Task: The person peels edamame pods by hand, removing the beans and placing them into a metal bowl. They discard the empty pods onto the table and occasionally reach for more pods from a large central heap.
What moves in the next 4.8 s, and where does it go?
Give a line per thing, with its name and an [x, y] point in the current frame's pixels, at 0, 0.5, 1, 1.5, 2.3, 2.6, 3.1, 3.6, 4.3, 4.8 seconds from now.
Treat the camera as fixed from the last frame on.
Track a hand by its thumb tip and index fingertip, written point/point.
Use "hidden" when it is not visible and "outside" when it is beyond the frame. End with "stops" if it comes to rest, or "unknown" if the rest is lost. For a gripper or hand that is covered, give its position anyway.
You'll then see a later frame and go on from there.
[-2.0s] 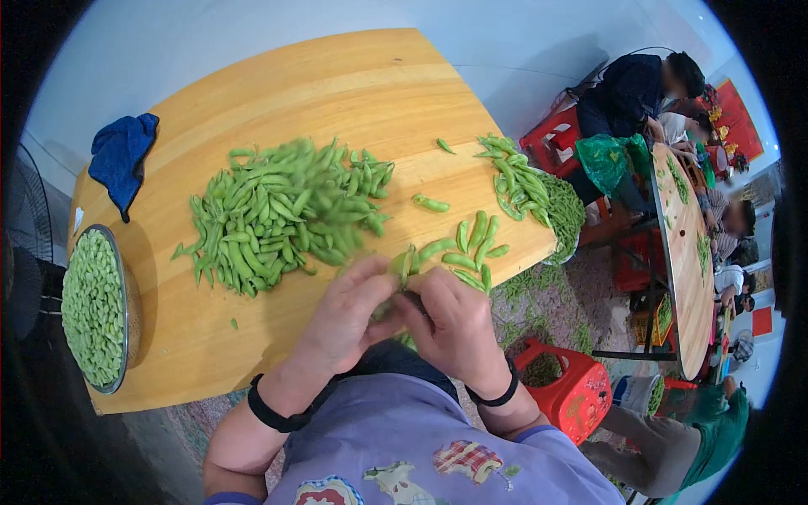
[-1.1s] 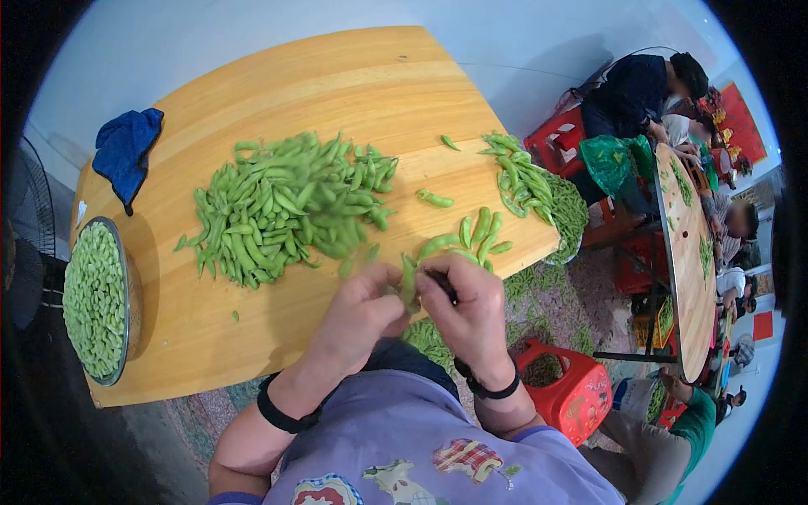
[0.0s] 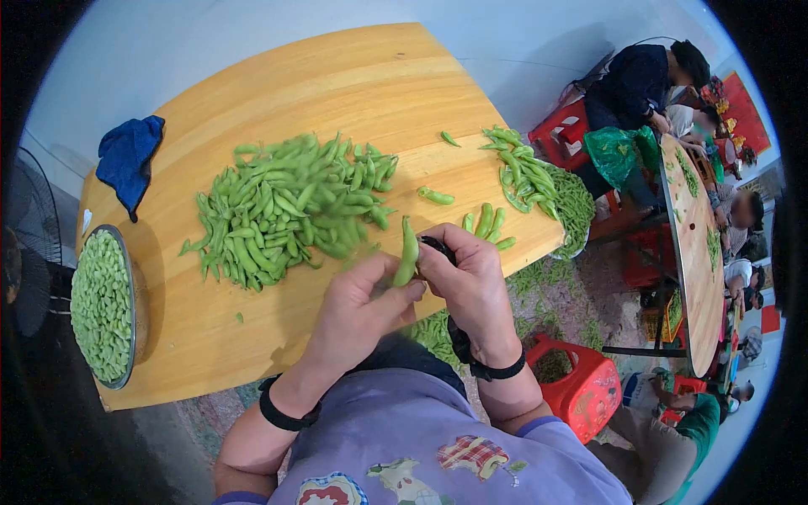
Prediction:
small black peeling tool: [437, 249] [431, 263] [421, 305] [423, 313] [435, 315] [444, 304] [470, 268] [518, 258] [520, 290] [462, 306]
green edamame pod: [407, 252] [428, 283] [407, 287] [398, 295] [403, 309] hidden hidden hidden hidden hidden
left hand: [417, 290]/[419, 278] [398, 271]/[406, 258] [400, 261]/[392, 269] [398, 271]/[388, 276] [404, 281]/[393, 296] [405, 305]/[399, 291] [148, 290]/[154, 280] [59, 278]/[63, 267] [251, 263]/[263, 247] [309, 208]/[315, 197]
right hand: [417, 246]/[412, 248] [433, 271]/[419, 280] [409, 316]/[421, 277] [405, 323]/[411, 297] [410, 329]/[403, 319] [419, 314]/[417, 306] [449, 269]/[447, 270] [502, 254]/[494, 257] [501, 292]/[505, 279] [438, 316]/[442, 298]

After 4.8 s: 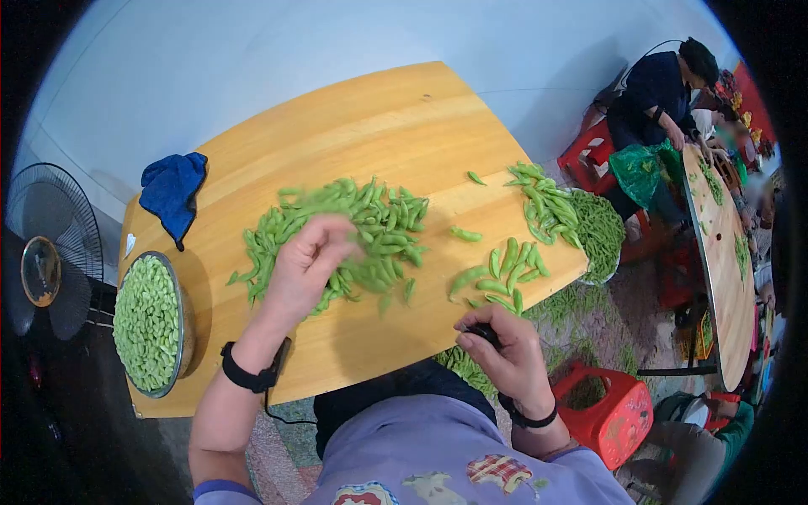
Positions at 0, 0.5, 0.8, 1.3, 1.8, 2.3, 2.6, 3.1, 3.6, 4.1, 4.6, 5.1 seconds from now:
small black peeling tool: [482, 333] [442, 336] [441, 344] [444, 353] [445, 358] [448, 362] [448, 346] [444, 321] [425, 324] [389, 323] [381, 360] [397, 368]
green edamame pod: hidden [399, 315] [408, 339] [411, 353] [418, 332] [429, 378] [415, 327] [414, 323] [388, 310] [363, 298] [350, 350] [377, 389]
left hand: [349, 249]/[354, 240] [402, 323]/[403, 306] [404, 333]/[410, 323] [412, 348]/[414, 342] [418, 333]/[418, 328] [412, 367]/[420, 360] [422, 341]/[422, 333] [407, 319]/[412, 322] [396, 297]/[398, 293] [360, 313]/[366, 292] [342, 323]/[348, 326] [362, 353]/[369, 355]
right hand: [461, 342]/[465, 327] [423, 347]/[424, 328] [425, 359]/[418, 344] [426, 367]/[419, 357] [429, 356]/[434, 351] [446, 377]/[427, 373] [426, 353]/[426, 344] [428, 332]/[427, 337] [404, 323]/[410, 316] [364, 323]/[372, 318] [359, 364]/[363, 356] [392, 380]/[382, 380]

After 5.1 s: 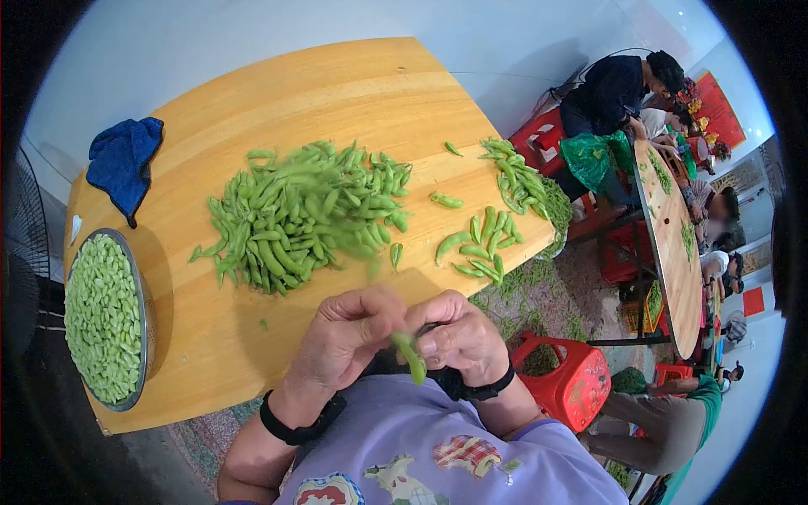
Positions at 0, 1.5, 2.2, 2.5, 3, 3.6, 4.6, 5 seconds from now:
small black peeling tool: [427, 330] [442, 321] [408, 314] hidden hidden hidden [419, 283] [426, 290]
green edamame pod: [409, 356] [406, 308] [378, 307] [362, 298] hidden hidden hidden hidden
green edamame pod: hidden hidden hidden hidden hidden [399, 206] [387, 261] [397, 287]
left hand: [390, 318]/[395, 320] [412, 316]/[401, 301] [345, 282]/[356, 287] [342, 266]/[338, 266] [469, 266]/[472, 258] [407, 218]/[410, 201] [389, 234]/[381, 245] [400, 267]/[394, 273]
right hand: [423, 343]/[411, 345] [427, 326]/[428, 317] [399, 320]/[400, 314] [377, 311]/[380, 305] [381, 324]/[385, 311] [444, 284]/[446, 277] [401, 296]/[396, 276] [401, 302]/[404, 288]

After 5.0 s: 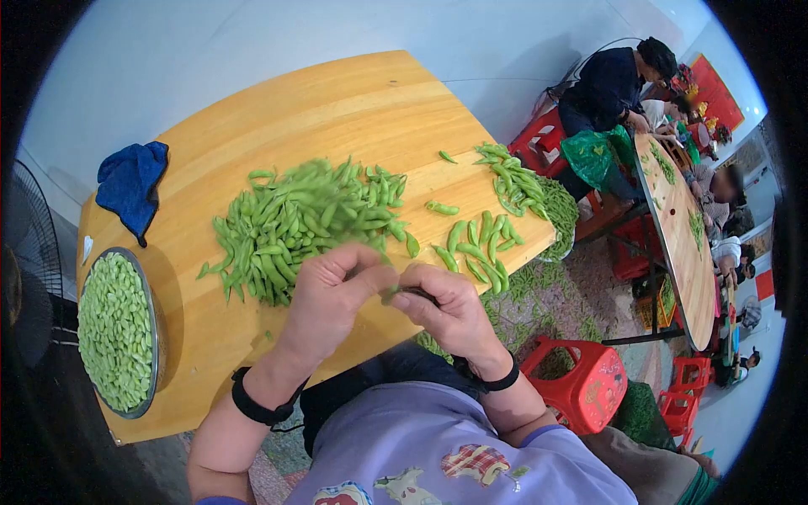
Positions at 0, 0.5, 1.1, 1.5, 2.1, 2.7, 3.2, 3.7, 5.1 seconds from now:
small black peeling tool: [418, 294] [427, 317] [432, 317] [418, 320] [407, 337] [413, 345] [417, 345] [420, 336] [432, 329]
green edamame pod: [389, 292] [397, 326] [394, 304] [389, 295] [385, 322] [390, 335] [391, 337] [394, 327] [405, 344]
left hand: [390, 272]/[385, 278] [398, 301]/[390, 305] [395, 312]/[390, 314] [377, 308]/[378, 298] [367, 339]/[379, 356] [396, 363]/[384, 364] [384, 349]/[388, 357] [389, 346]/[390, 353] [399, 319]/[400, 311]
right hand: [394, 306]/[397, 293] [408, 330]/[404, 321] [406, 327]/[410, 331] [393, 328]/[399, 321] [390, 353]/[396, 340] [401, 355]/[412, 350] [399, 354]/[410, 349] [404, 346]/[412, 342] [420, 342]/[419, 315]

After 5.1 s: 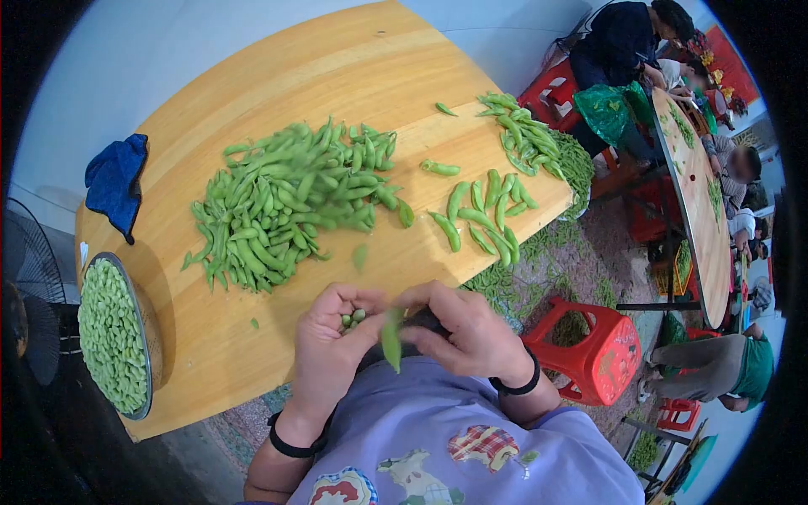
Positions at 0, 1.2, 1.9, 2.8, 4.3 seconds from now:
small black peeling tool: [423, 322] [406, 338] [417, 339] [449, 319] [483, 275]
green edamame pod: [391, 340] [369, 338] [373, 356] [400, 349] hidden
left hand: [384, 310]/[386, 300] [367, 331]/[369, 321] [376, 340]/[383, 330] [407, 313]/[411, 310] [371, 259]/[363, 256]
right hand: [409, 337]/[407, 306] [387, 345]/[392, 323] [391, 353]/[397, 331] [424, 336]/[428, 317] [470, 292]/[462, 289]

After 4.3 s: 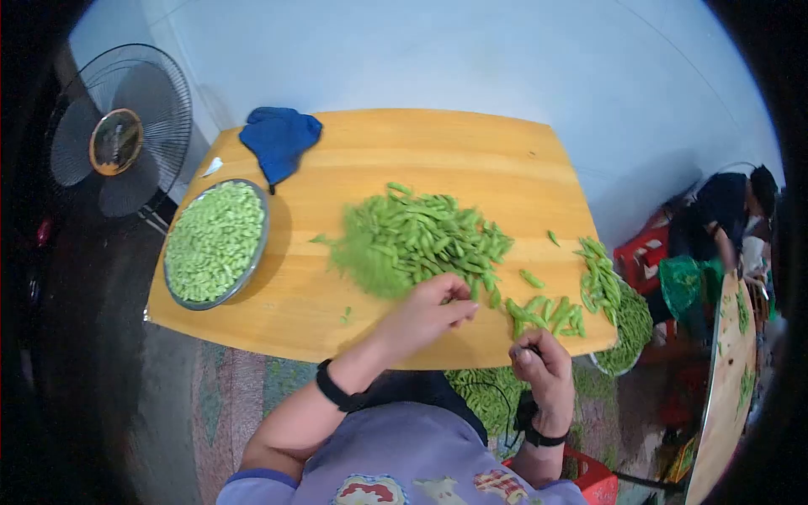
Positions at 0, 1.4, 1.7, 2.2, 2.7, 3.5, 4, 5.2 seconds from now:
small black peeling tool: [532, 350] [519, 356] [517, 362] [507, 365] [505, 370] [541, 356] [516, 365] [524, 337]
left hand: [472, 307]/[467, 304] [480, 359]/[480, 363] [485, 364]/[479, 357] [473, 355]/[471, 348] [471, 368]/[479, 361] [338, 317]/[328, 311] [407, 308]/[412, 310] [483, 276]/[477, 281]
right hand: [519, 357]/[515, 354] [503, 371]/[506, 363] [500, 367]/[502, 358] [491, 369]/[495, 359] [488, 379]/[487, 365] [527, 359]/[534, 327] [500, 368]/[502, 348] [509, 336]/[510, 322]

